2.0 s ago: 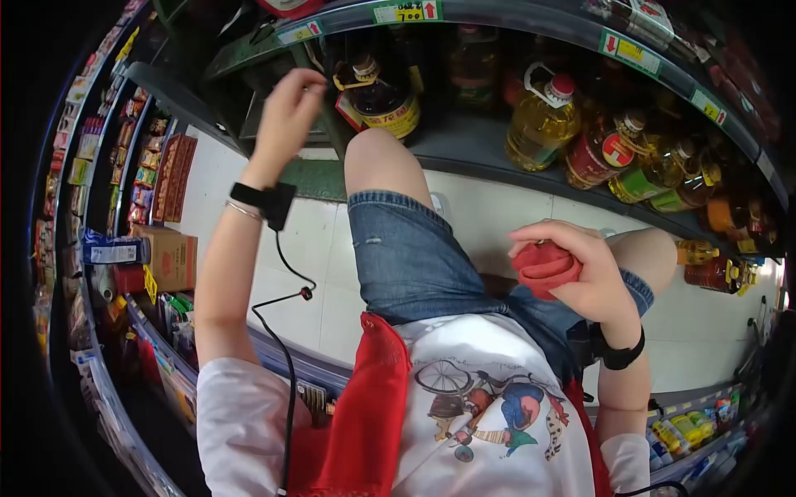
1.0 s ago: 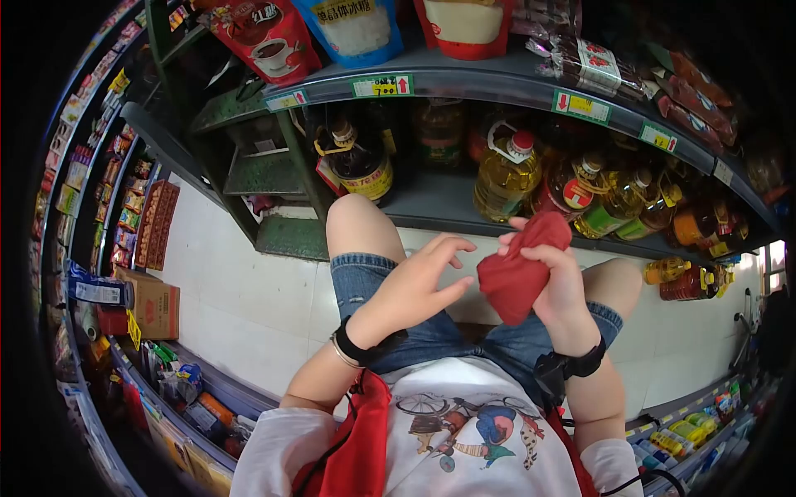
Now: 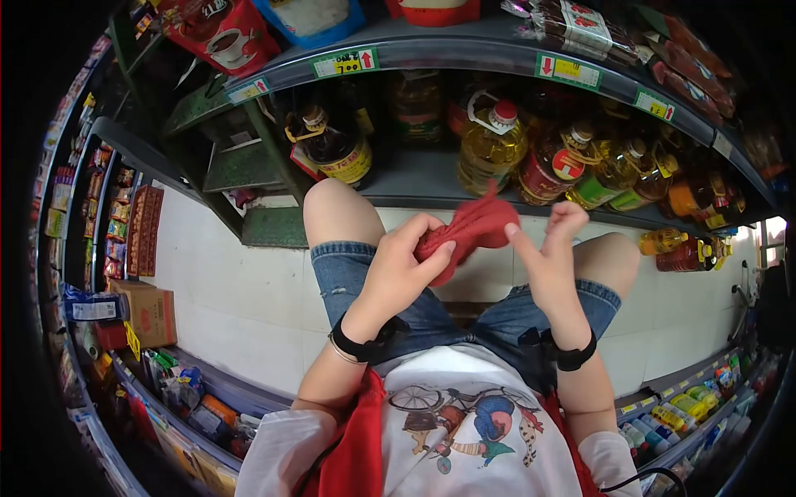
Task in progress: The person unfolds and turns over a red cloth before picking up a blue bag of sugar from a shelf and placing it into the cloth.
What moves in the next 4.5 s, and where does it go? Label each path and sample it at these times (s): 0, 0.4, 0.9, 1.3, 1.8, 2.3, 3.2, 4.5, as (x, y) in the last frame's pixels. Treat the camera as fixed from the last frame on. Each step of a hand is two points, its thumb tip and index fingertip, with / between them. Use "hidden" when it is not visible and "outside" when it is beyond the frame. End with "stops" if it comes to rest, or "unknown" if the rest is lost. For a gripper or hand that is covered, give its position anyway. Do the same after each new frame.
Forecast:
red cloth with embroidered patch: (465, 232) (450, 240) (446, 243) (454, 247) (461, 246) (483, 241) (523, 226) (500, 257)
left hand: (452, 248)/(443, 237) (439, 237)/(433, 231) (446, 244)/(437, 235) (451, 253)/(442, 240) (453, 254)/(443, 242) (460, 253)/(456, 236) (455, 257)/(455, 237) (475, 278)/(488, 244)
right hand: (514, 222)/(553, 203) (529, 220)/(537, 247) (486, 274)/(506, 279) (496, 251)/(502, 217) (512, 238)/(513, 227) (535, 231)/(535, 226) (577, 210)/(572, 201) (535, 254)/(531, 243)

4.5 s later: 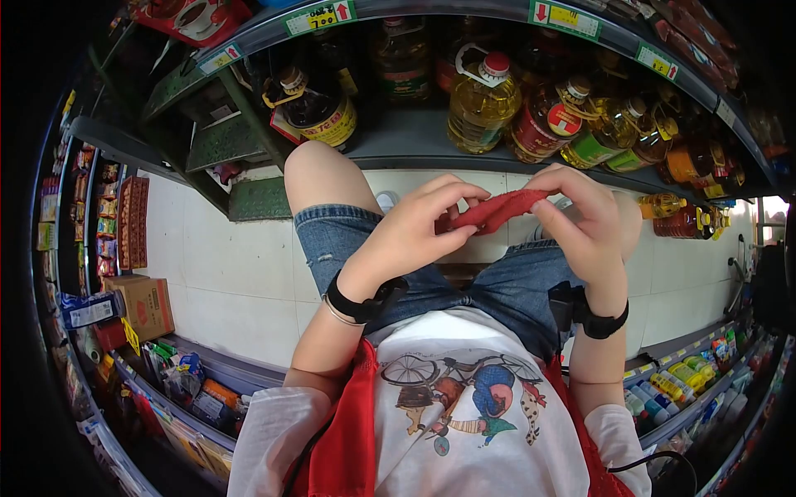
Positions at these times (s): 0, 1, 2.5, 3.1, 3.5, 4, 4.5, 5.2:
red cloth with embroidered patch: (498, 211) (492, 223) (463, 218) (462, 224) (454, 218) (480, 188) (485, 206) (488, 190)
left hand: (470, 235)/(483, 197) (472, 230)/(472, 213) (445, 201)/(437, 209) (438, 210)/(431, 216) (421, 202)/(421, 209) (400, 167)/(410, 174) (407, 169)/(406, 180) (409, 168)/(407, 177)
right hand: (537, 207)/(532, 194) (546, 212)/(539, 200) (521, 212)/(508, 192) (501, 234)/(496, 190) (499, 226)/(498, 215) (556, 184)/(546, 181) (560, 184)/(556, 190) (567, 179)/(566, 188)

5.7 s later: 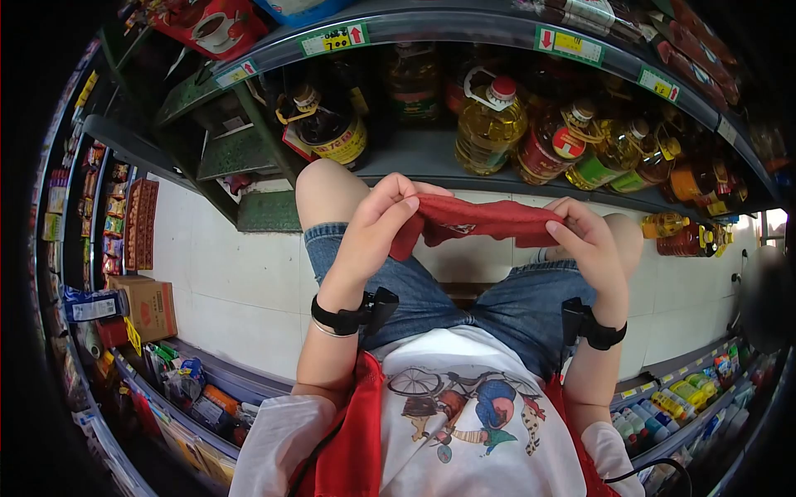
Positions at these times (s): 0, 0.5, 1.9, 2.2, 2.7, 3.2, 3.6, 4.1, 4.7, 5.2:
red cloth with embroidered patch: (475, 220) (459, 240) (482, 249) (484, 260) (490, 248) (513, 238) (506, 214) (507, 222) (489, 250) (516, 224)
left hand: (413, 197)/(413, 207) (455, 222)/(453, 230) (485, 246)/(484, 246) (490, 255)/(486, 250) (480, 257)/(474, 244) (466, 251)/(465, 243) (439, 200)/(440, 195) (476, 208)/(481, 200) (501, 231)/(486, 218) (486, 235)/(496, 216)
right hand: (550, 224)/(549, 224) (540, 228)/(542, 211) (519, 244)/(507, 222) (502, 257)/(500, 223) (516, 248)/(514, 239) (553, 226)/(555, 220) (573, 211)/(578, 205) (556, 222)/(559, 209) (504, 242)/(513, 230) (549, 210)/(552, 208)

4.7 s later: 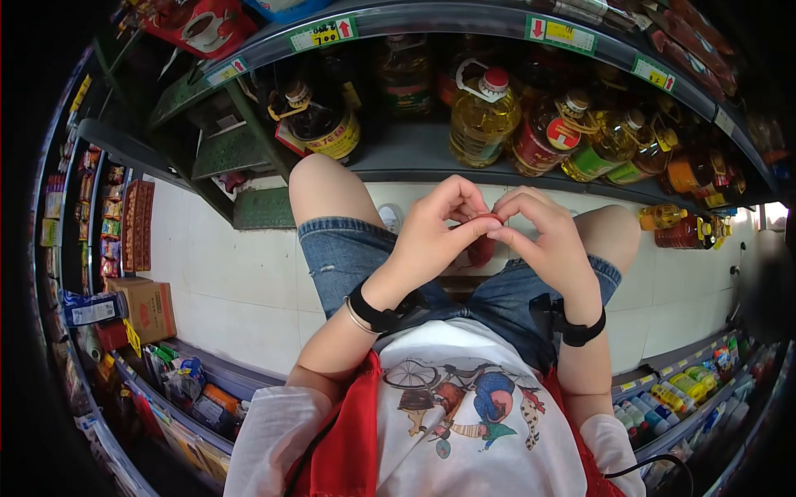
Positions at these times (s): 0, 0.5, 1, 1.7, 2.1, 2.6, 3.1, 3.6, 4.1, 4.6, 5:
red cloth with embroidered patch: (481, 242) (509, 215) (536, 223) (532, 225) (525, 220) (463, 222) (441, 203) (428, 194) (458, 248) (478, 241) (481, 244)
left hand: (493, 222)/(478, 209) (479, 227)/(488, 207) (470, 241)/(475, 226) (471, 242)/(480, 222) (442, 221)/(444, 218) (390, 169)/(386, 158) (354, 158)/(375, 153) (321, 157)/(333, 149) (456, 208)/(462, 204) (475, 223)/(481, 216) (481, 225)/(480, 209)
right hand: (496, 234)/(505, 221) (541, 200)/(545, 198) (596, 204)/(596, 204) (600, 213)/(602, 210) (592, 206)/(595, 208) (534, 236)/(547, 229) (533, 240)/(528, 230) (550, 214)/(554, 207) (502, 235)/(503, 225) (498, 229)/(503, 220) (497, 228)/(503, 211)

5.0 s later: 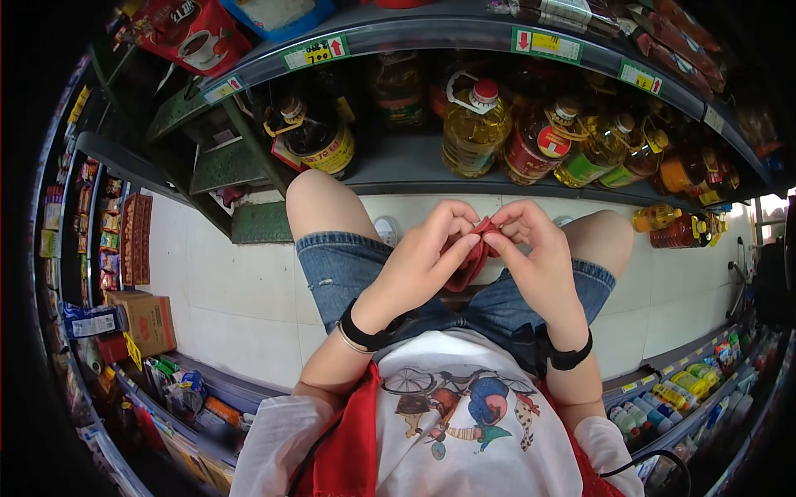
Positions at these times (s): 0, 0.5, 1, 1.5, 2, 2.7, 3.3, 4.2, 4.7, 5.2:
red cloth with embroidered patch: (473, 255) (476, 254) (471, 265) (473, 242) (488, 242) (481, 219) (508, 244) (500, 262) (509, 251) (481, 231)
left hand: (472, 236)/(470, 221) (470, 236)/(469, 230) (474, 246)/(479, 236) (465, 252)/(468, 221) (454, 242)/(449, 229) (405, 210)/(410, 201) (420, 270)/(425, 235) (468, 248)/(479, 228) (458, 251)/(457, 238) (394, 204)/(387, 194)
right hand: (488, 239)/(493, 222) (487, 240)/(494, 212) (491, 236)/(492, 216) (498, 234)/(498, 220) (519, 228)/(521, 210) (555, 214)/(561, 200) (572, 220)/(576, 209) (558, 239)/(561, 227) (558, 240)/(566, 231) (566, 218)/(570, 202)

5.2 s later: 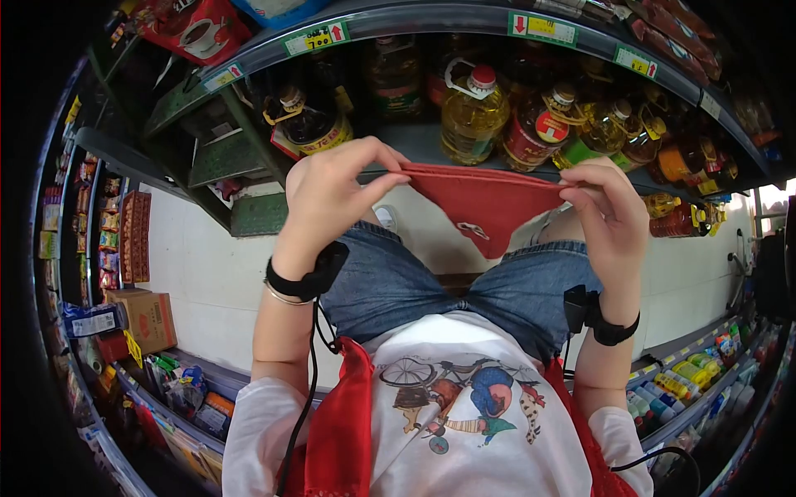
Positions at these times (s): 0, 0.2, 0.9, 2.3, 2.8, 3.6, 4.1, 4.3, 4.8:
red cloth with embroidered patch: (483, 203) (465, 187) (464, 187) (495, 176) (517, 204) (427, 201) (438, 203) stops
left hand: (395, 180)/(388, 169) (375, 161)/(370, 152) (363, 137)/(372, 117) (379, 136)/(406, 145) (469, 261)/(496, 227) (444, 229)/(452, 175) (459, 234)/(468, 175) (422, 194)/(451, 172) (438, 218)/(457, 172)
right hand: (567, 190)/(570, 172) (563, 178)/(560, 157) (573, 164)/(573, 146) (596, 158)/(605, 141) (589, 136)/(595, 108) (531, 158)/(499, 169) (527, 181)/(501, 179) (518, 187)/(501, 179) (515, 190)/(495, 182)

